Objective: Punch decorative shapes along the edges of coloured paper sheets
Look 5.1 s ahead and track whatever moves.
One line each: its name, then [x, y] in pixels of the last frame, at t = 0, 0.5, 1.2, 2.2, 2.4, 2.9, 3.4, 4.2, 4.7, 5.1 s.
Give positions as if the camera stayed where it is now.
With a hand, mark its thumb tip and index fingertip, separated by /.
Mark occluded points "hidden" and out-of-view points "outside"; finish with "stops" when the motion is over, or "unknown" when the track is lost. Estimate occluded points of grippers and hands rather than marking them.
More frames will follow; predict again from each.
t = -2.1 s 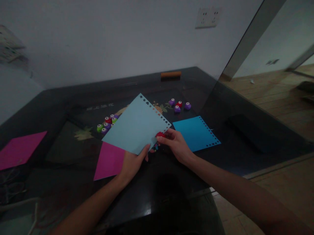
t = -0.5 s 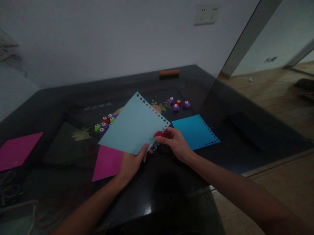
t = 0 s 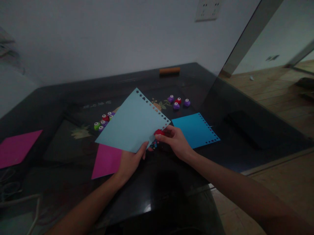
light blue paper sheet: [133, 122] [133, 121] [135, 182] [133, 191] [131, 191] [132, 193] [135, 193] [144, 190] [150, 191] [151, 189]
red craft punch: [158, 134] [157, 133] [157, 140] [162, 169] [161, 170] [162, 169] [160, 165] [162, 160] [161, 161] [161, 165]
left hand: [147, 142]/[144, 156] [145, 141]/[145, 152] [143, 152]/[148, 148] [144, 160]/[149, 158] [142, 162]/[149, 161] [142, 165]/[150, 162] [140, 166]/[150, 160] [143, 168]/[151, 158] [144, 165]/[152, 159] [142, 168]/[148, 164]
right hand: [155, 137]/[157, 132] [154, 139]/[156, 133] [157, 153]/[158, 134] [169, 172]/[160, 168] [169, 172]/[160, 171] [168, 174]/[160, 171] [170, 170]/[160, 166] [172, 166]/[162, 160] [171, 169]/[162, 162] [169, 171]/[161, 166]

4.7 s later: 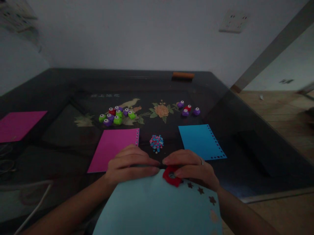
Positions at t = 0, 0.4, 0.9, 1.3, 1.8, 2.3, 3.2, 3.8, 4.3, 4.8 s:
light blue paper sheet: [156, 208] [157, 205] [152, 207] [143, 205] [136, 204] [126, 203] [119, 203] [139, 165] [149, 147] [143, 139]
red craft punch: [173, 176] [170, 178] [172, 182] [174, 186] [174, 187] [170, 191] [170, 195] [177, 149] [164, 150] [158, 149]
left hand: [151, 175]/[161, 170] [148, 177]/[156, 175] [147, 177]/[158, 174] [151, 177]/[163, 171] [152, 177]/[163, 170] [144, 178]/[159, 174] [149, 181]/[159, 178] unknown
right hand: [183, 188]/[174, 178] [180, 189]/[173, 182] [182, 188]/[174, 192] [178, 190]/[176, 192] [184, 196]/[176, 196] [182, 205]/[174, 199] [177, 207]/[175, 205] [174, 156]/[174, 154] [166, 152]/[164, 152] [164, 156]/[161, 152]

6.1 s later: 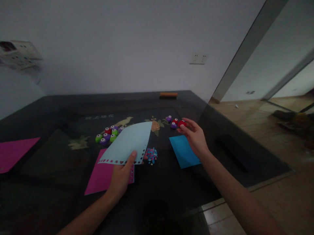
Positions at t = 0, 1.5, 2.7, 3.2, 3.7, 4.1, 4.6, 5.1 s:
light blue paper sheet: hidden [131, 143] [138, 149] [135, 154] [146, 181] [155, 187] [153, 183] [153, 190]
right hand: [181, 126]/[183, 120] [179, 125]/[180, 122] [155, 156]/[158, 155] [160, 151]/[162, 153] [157, 169]/[160, 169] [156, 161]/[159, 164] [156, 161]/[158, 162] [154, 165]/[154, 166]

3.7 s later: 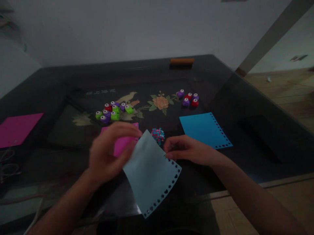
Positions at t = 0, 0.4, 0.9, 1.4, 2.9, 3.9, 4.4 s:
light blue paper sheet: [150, 170] [161, 175] [158, 171] [158, 178] [158, 185] [155, 180] [151, 184]
left hand: [135, 141]/[141, 135] [155, 148]/[158, 145] [151, 145]/[153, 142] [154, 152]/[155, 153] [156, 154]/[157, 157] [154, 151]/[154, 154] [150, 135]/[151, 135]
right hand: [164, 158]/[168, 156] [163, 147]/[166, 149] [163, 147]/[165, 147] [160, 150]/[161, 151] [161, 154]/[161, 155] [159, 151]/[161, 154] [160, 156]/[160, 158]

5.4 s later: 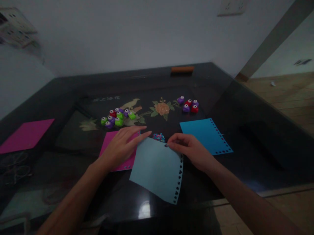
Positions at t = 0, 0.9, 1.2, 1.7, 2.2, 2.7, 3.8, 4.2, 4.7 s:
light blue paper sheet: [158, 168] [148, 163] [140, 122] [147, 126] [148, 126] [148, 126] [156, 136] [161, 137] [202, 132]
right hand: [165, 145]/[167, 147] [168, 135]/[165, 139] [174, 130]/[163, 142] [162, 145]/[165, 149] [161, 146]/[165, 148] [163, 143]/[165, 143] [173, 133]/[174, 134] [179, 131]/[181, 127] [215, 123]/[214, 118]

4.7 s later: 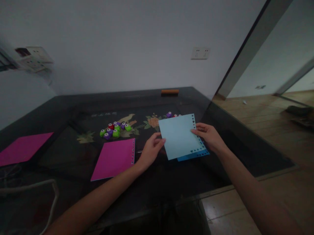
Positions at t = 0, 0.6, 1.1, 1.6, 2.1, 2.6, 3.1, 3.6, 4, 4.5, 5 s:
light blue paper sheet: [181, 136] [189, 140] [188, 141] [188, 141] stops
left hand: [166, 139]/[165, 138] [173, 159]/[180, 151] [173, 159]/[178, 151] [173, 160]/[179, 153] [172, 151]/[175, 140] [170, 142]/[170, 132] [169, 142]/[172, 132] [187, 166]/[195, 162] [192, 169]/[196, 161] [190, 169]/[195, 159] [190, 169]/[195, 159]
right hand: [191, 131]/[191, 128] [197, 136]/[199, 131] [196, 137]/[197, 132] [196, 137]/[197, 131] [202, 133]/[202, 130] [199, 134]/[198, 131] [198, 135]/[197, 131] [196, 132]/[194, 130] [180, 128]/[178, 130] [180, 129]/[179, 131] [182, 127]/[180, 128]

